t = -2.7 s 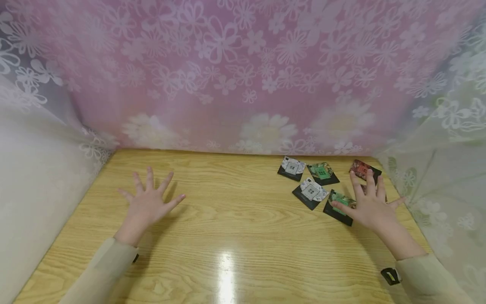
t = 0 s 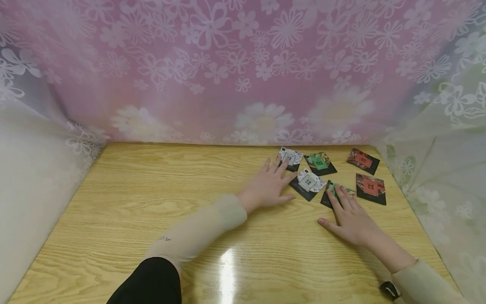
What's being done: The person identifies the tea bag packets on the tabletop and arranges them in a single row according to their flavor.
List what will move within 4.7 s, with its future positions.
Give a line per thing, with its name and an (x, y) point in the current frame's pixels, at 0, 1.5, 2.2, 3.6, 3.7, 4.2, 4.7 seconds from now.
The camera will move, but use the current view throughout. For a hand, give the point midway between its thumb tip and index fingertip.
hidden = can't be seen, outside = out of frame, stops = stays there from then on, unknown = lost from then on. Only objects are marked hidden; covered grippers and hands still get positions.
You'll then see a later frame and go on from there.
white and black tea packet: (308, 184) (301, 187) (283, 189) (204, 172) (196, 171) (170, 169) hidden
left hand: (302, 183) (306, 199) (288, 204) (213, 183) (206, 182) (181, 179) unknown

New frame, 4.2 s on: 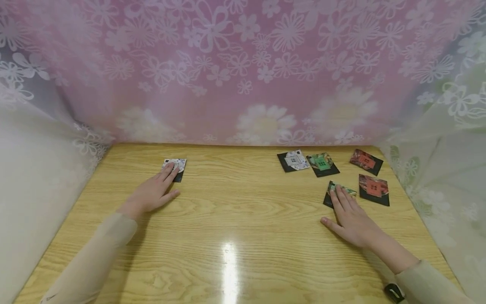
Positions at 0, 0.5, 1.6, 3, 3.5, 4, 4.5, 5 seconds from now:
white and black tea packet: (173, 170) hidden (154, 172) stops

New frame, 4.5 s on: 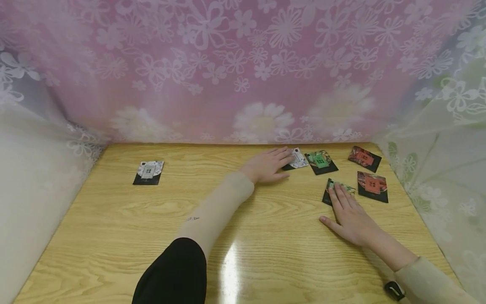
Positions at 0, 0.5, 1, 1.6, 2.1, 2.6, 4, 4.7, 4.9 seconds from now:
white and black tea packet: (292, 159) (293, 158) (290, 159) (274, 159) (259, 162) (242, 164) (189, 172) stops
left hand: (296, 166) (302, 170) (302, 172) (288, 171) (274, 174) (258, 176) (209, 173) (202, 183) (202, 183)

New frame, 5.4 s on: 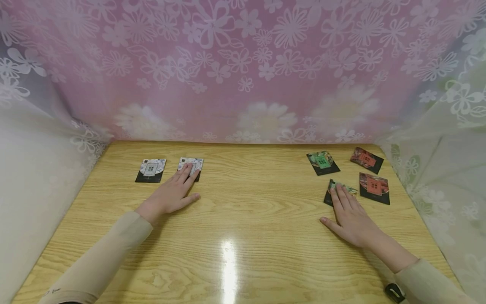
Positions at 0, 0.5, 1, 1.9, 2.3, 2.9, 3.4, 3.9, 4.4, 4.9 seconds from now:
green and black tea packet: (340, 194) (340, 194) (339, 194) (313, 189) (294, 186) (273, 180) (252, 176) (233, 171) (225, 172) hidden

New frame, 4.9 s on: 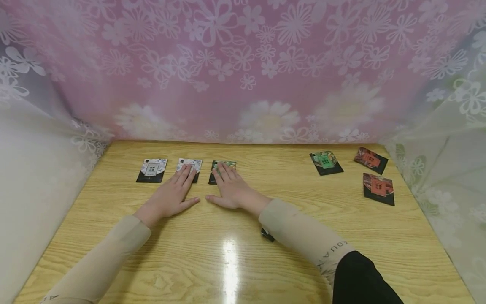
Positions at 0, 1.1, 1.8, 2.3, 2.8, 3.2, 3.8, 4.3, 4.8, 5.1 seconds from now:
green and black tea packet: (327, 163) (327, 163) (327, 163) (327, 163) (327, 163) (327, 163) (326, 163) (314, 169) (297, 168) (288, 169)

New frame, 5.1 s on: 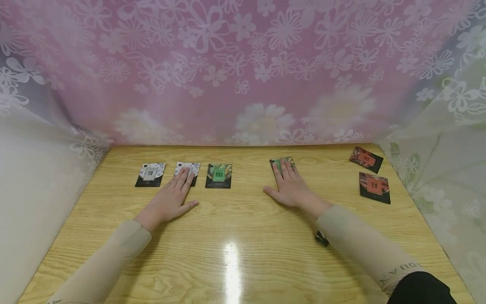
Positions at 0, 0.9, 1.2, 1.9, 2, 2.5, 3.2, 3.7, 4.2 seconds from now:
green and black tea packet: (284, 170) (257, 171) (256, 171) (255, 171) (255, 171) (256, 172) (257, 175) (254, 175) (252, 176)

